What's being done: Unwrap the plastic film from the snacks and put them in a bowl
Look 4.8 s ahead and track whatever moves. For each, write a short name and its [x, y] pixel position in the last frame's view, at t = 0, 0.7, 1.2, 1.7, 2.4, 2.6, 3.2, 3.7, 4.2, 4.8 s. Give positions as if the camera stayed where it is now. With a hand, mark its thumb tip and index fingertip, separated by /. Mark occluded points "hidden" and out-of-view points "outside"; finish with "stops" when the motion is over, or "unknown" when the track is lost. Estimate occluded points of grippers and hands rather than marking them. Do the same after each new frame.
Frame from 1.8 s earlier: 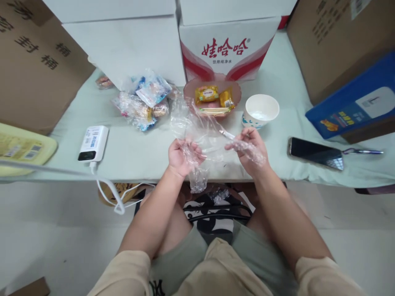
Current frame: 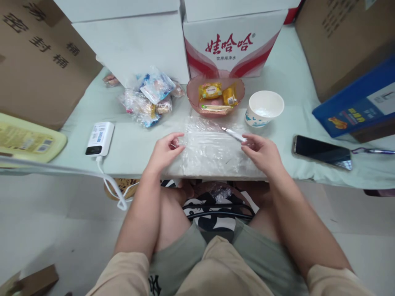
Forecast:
clear plastic film sheet: [213, 148] [211, 157] [208, 164] [216, 147] [212, 157] [213, 155] [212, 149] [216, 142] [214, 151] [228, 133]
left hand: [186, 148]/[185, 137] [188, 135]/[184, 133] [207, 134]/[201, 138] [207, 135]/[210, 141] [201, 141]/[201, 140] [201, 138]/[203, 141] [201, 144]/[197, 127] [208, 141]/[203, 137] [198, 141]/[198, 142] [223, 144]/[214, 133]
right hand: [240, 146]/[240, 139] [241, 148]/[244, 139] [209, 161]/[207, 149] [219, 139]/[227, 143] [227, 143]/[225, 132] [230, 146]/[228, 130] [223, 149]/[227, 135] [224, 146]/[230, 143] [232, 140]/[233, 147] [234, 144]/[242, 146]

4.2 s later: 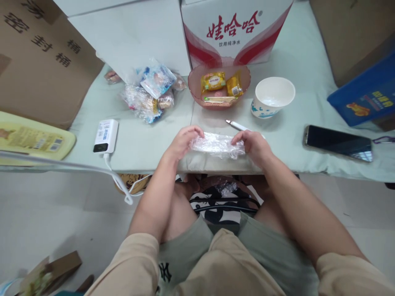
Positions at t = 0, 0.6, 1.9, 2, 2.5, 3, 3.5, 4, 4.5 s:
clear plastic film sheet: [217, 146] [232, 126] [278, 104] stops
clear plastic film sheet: [158, 80] [158, 80] [158, 80] [158, 80] [158, 80] [155, 82] [163, 80] [228, 137] [224, 137]
blue snack packet: [158, 81] [158, 81] [158, 81] [158, 81] [158, 81] [156, 83] [164, 81] [228, 137] [224, 138]
left hand: [201, 135]/[201, 136] [227, 138]/[217, 126] [271, 109]/[276, 105] [269, 111]/[273, 109] [253, 54]/[247, 66] [159, 99]/[150, 81] [165, 88]/[158, 84] [234, 152]/[217, 118] [230, 144]/[223, 124]
right hand: [237, 133]/[237, 141] [238, 137]/[247, 139] [262, 124]/[260, 120] [261, 125]/[258, 121] [264, 127]/[258, 128] [233, 137]/[231, 138] [227, 141]/[225, 140] [232, 132]/[231, 122] [227, 139]/[230, 133]

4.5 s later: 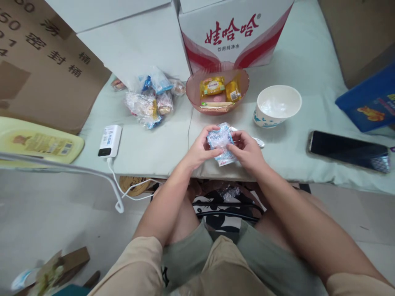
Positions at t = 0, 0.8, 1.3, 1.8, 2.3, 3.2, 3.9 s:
clear plastic film sheet: [222, 143] [209, 131] [190, 123] [217, 138] [208, 145] [213, 148] [209, 149]
blue snack packet: [222, 144] [209, 131] [190, 123] [218, 139] [208, 145] [216, 150] [231, 144]
white pen-shaped knife: [252, 138] [234, 130] [234, 139] [249, 136] stops
left hand: [225, 152]/[219, 131] [214, 135]/[200, 121] [192, 122]/[177, 119] [216, 139]/[213, 127] [188, 120]/[179, 127] [207, 140]/[203, 147] [194, 125]/[192, 136]
right hand: [224, 146]/[227, 139] [240, 138]/[233, 144] [242, 144]/[237, 148] [229, 157]/[221, 152] [248, 135]/[244, 131] [231, 148]/[225, 150] [224, 151]/[228, 152]

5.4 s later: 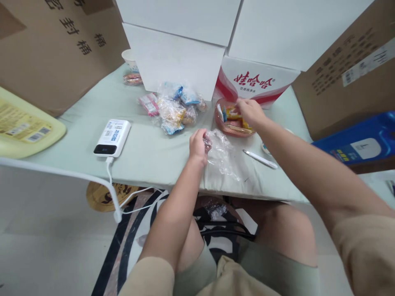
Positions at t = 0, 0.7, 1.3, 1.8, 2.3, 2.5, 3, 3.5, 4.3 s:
clear plastic film sheet: [222, 156] [237, 163] [247, 170] [236, 177] [250, 181] [249, 172] [239, 167] [235, 165] [245, 170]
left hand: [207, 129]/[205, 136] [229, 137]/[225, 144] [242, 153]/[235, 151] [229, 139]/[222, 142] [247, 145]/[238, 151] [238, 145]/[231, 145] [218, 137]/[209, 133] [218, 151]/[210, 138] [217, 140]/[214, 143]
right hand: [236, 103]/[234, 112] [260, 157]/[256, 151] [270, 157]/[266, 153] [266, 164]/[269, 151] [254, 164]/[250, 164] [262, 153]/[261, 157] [268, 157]/[268, 149] [261, 165]/[259, 154] [272, 160]/[269, 158]

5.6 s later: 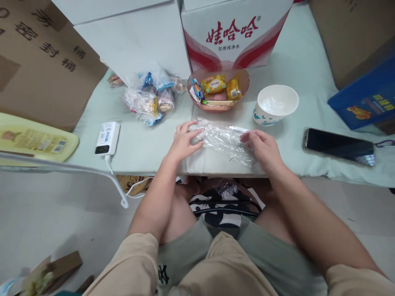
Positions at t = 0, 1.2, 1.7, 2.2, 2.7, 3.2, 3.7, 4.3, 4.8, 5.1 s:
clear plastic film sheet: [224, 141] [212, 139] [211, 137] [212, 133] [207, 139] [211, 145] [206, 156] [217, 153] [218, 152] [223, 160]
left hand: [201, 143]/[202, 134] [189, 141]/[190, 143] [194, 137]/[192, 140] [194, 130]/[192, 131] [183, 128]/[182, 130] [186, 129]/[188, 131] [194, 122]/[194, 124] [212, 136]/[203, 121] [215, 162]/[211, 142] [210, 154]/[211, 152]
right hand: [247, 131]/[242, 139] [234, 150]/[226, 151] [231, 150]/[223, 149] [231, 154]/[223, 149] [233, 161]/[225, 153] [231, 173]/[225, 170] [227, 159]/[226, 142] [231, 138]/[237, 127] [228, 160]/[225, 143] [235, 150]/[234, 153]

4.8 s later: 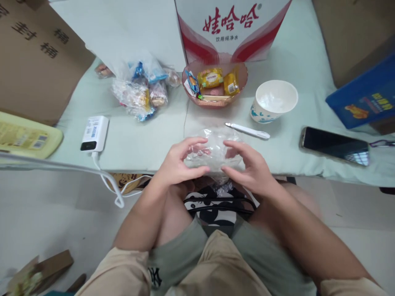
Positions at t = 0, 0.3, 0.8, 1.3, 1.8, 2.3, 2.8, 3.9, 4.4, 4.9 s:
clear plastic film sheet: [213, 150] [218, 158] [215, 154] [214, 148] [223, 148] [228, 133] [255, 114] [269, 108] [292, 98] [266, 105]
left hand: [209, 160]/[206, 139] [205, 151]/[206, 150] [206, 134]/[197, 138] [206, 137]/[198, 131] [208, 142]/[206, 133] [205, 136]/[197, 125] [256, 124]/[241, 118] [270, 113]/[272, 114] [267, 82]/[279, 82] [268, 108]/[266, 109]
right hand: [223, 159]/[220, 140] [231, 148]/[230, 151] [230, 141]/[232, 126] [228, 139]/[231, 132] [237, 142]/[234, 137] [243, 135]/[246, 127] [256, 121]/[247, 117] [235, 131]/[235, 132] [233, 128]/[232, 132] [231, 129]/[226, 127]

